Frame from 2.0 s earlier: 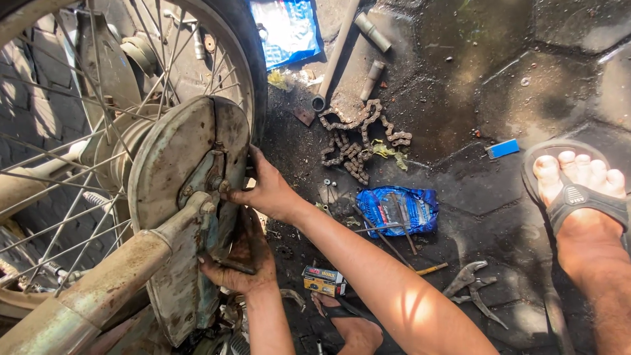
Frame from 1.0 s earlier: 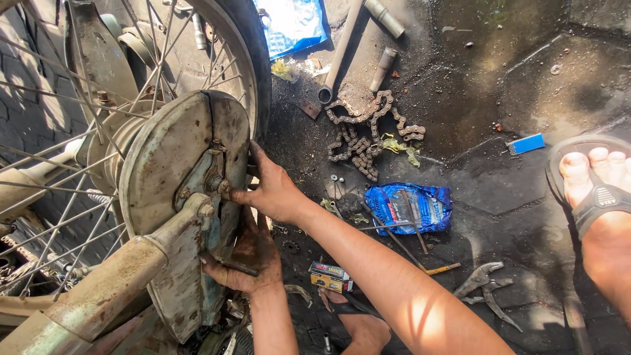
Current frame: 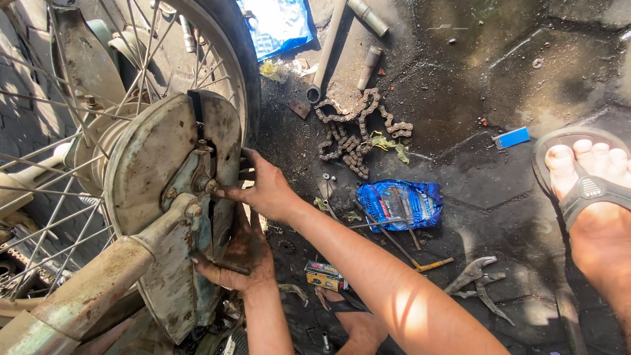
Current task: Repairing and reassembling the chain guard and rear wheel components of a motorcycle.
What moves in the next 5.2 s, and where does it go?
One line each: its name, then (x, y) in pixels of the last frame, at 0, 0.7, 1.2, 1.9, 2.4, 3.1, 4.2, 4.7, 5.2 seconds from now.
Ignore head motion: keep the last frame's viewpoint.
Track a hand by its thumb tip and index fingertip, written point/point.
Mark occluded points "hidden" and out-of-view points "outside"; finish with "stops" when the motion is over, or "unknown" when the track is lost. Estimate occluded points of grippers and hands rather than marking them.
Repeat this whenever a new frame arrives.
left hand: (191, 256)/(208, 207) (193, 256)/(210, 209) (193, 255)/(210, 209) (192, 255)/(212, 209) (193, 256)/(210, 207) (192, 257)/(204, 210) (193, 258)/(212, 209) (198, 257)/(219, 226) (195, 266)/(158, 248)
right hand: (219, 198)/(238, 148) (234, 192)/(236, 180) (228, 199)/(218, 185) (228, 203)/(220, 184) (232, 191)/(220, 182) (228, 213)/(218, 187) (216, 162)/(221, 92) (219, 197)/(235, 144) (223, 197)/(230, 156)

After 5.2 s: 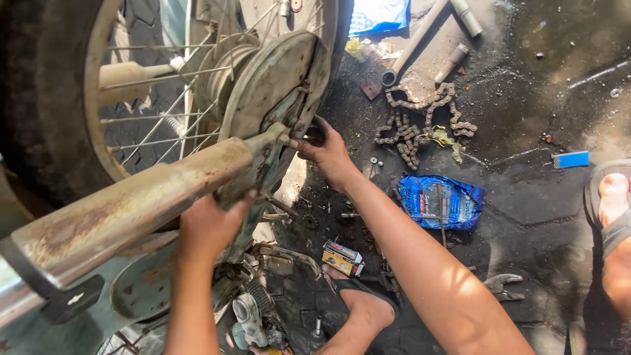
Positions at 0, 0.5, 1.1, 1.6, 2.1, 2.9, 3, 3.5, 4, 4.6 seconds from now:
lower half of grey metal chain guard: (293, 133) (290, 136) (288, 137) (275, 154) (272, 155) (272, 153) (271, 155) (271, 153) (270, 156) (268, 167)
dark T-handle socket wrench: (410, 216) (410, 216) (410, 216) (374, 215) (314, 235) (279, 274) (285, 281) (301, 280) (299, 273) (366, 236)
left hand: (253, 195)/(222, 171) (258, 174)/(241, 149) (254, 174)/(234, 156) (254, 173)/(229, 141) (254, 174)/(231, 141) (251, 174)/(229, 145) (250, 175)/(229, 146) (251, 174)/(229, 146) (248, 175)/(230, 149) (246, 183)/(219, 153)
right hand: (291, 144)/(303, 114) (287, 149)/(296, 123) (286, 151)/(293, 126) (378, 204)/(379, 203) (327, 232)/(331, 225) (287, 251)/(284, 254) (288, 250)/(290, 254) (293, 248)/(291, 234) (285, 251)/(288, 244) (372, 231)/(371, 225)

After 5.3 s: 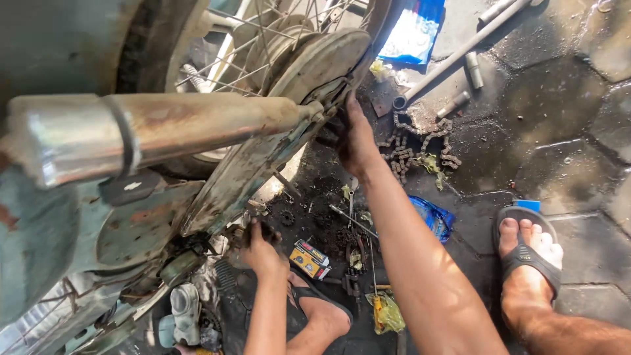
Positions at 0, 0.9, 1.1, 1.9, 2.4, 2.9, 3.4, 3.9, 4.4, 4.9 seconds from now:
left hand: (255, 220)/(259, 221) (241, 208)/(246, 208) (243, 211)/(247, 202) (239, 212)/(247, 201) (241, 211)/(243, 209) (237, 210)/(245, 201) (239, 207)/(244, 202) (237, 209)/(245, 204) (259, 209)/(270, 205) (361, 206)/(350, 198)
right hand: (352, 94)/(336, 91) (328, 96)/(335, 85) (326, 96)/(337, 86) (324, 95)/(334, 85) (324, 96)/(330, 83) (325, 95)/(329, 85) (324, 96)/(334, 85) (331, 108)/(333, 103) (316, 122)/(321, 114) (315, 124)/(312, 115)

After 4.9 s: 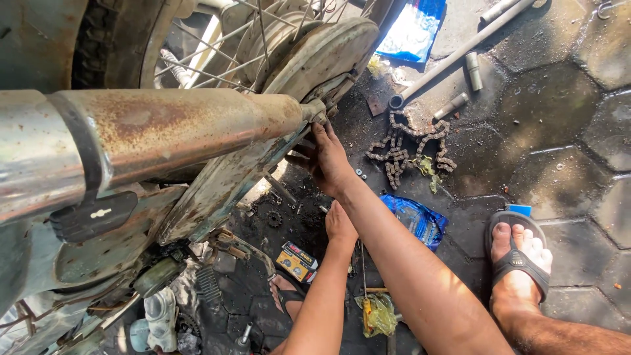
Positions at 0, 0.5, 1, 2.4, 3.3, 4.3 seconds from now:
left hand: (359, 207)/(348, 199) (312, 247)/(306, 243) (264, 169)/(235, 125) (270, 160)/(232, 120) (263, 160)/(224, 117) (240, 192)/(273, 192)
right hand: (316, 123)/(311, 112) (313, 123)/(301, 119) (313, 125)/(315, 118) (292, 146)/(306, 134) (270, 154)/(297, 128) (272, 155)/(296, 129)

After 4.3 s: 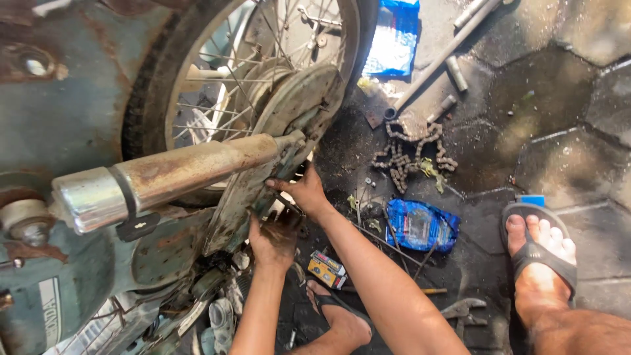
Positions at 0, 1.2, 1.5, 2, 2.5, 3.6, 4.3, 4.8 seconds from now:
lower half of grey metal chain guard: (286, 173) (305, 159) (305, 159) (305, 157) (304, 161) (304, 161) (301, 163) (299, 166)
left hand: (252, 214)/(282, 211) (253, 216)/(261, 197) (252, 216)/(262, 195) (254, 214)/(266, 193) (252, 216)/(264, 194) (253, 217)/(262, 197) (252, 215)/(262, 194) (252, 214)/(261, 192)
right hand: (270, 182)/(293, 158) (341, 91)/(337, 69) (339, 79)/(330, 68) (347, 74)/(332, 69) (349, 76)/(335, 72) (347, 81)/(334, 75) (326, 134)/(326, 122) (328, 133)/(331, 124)

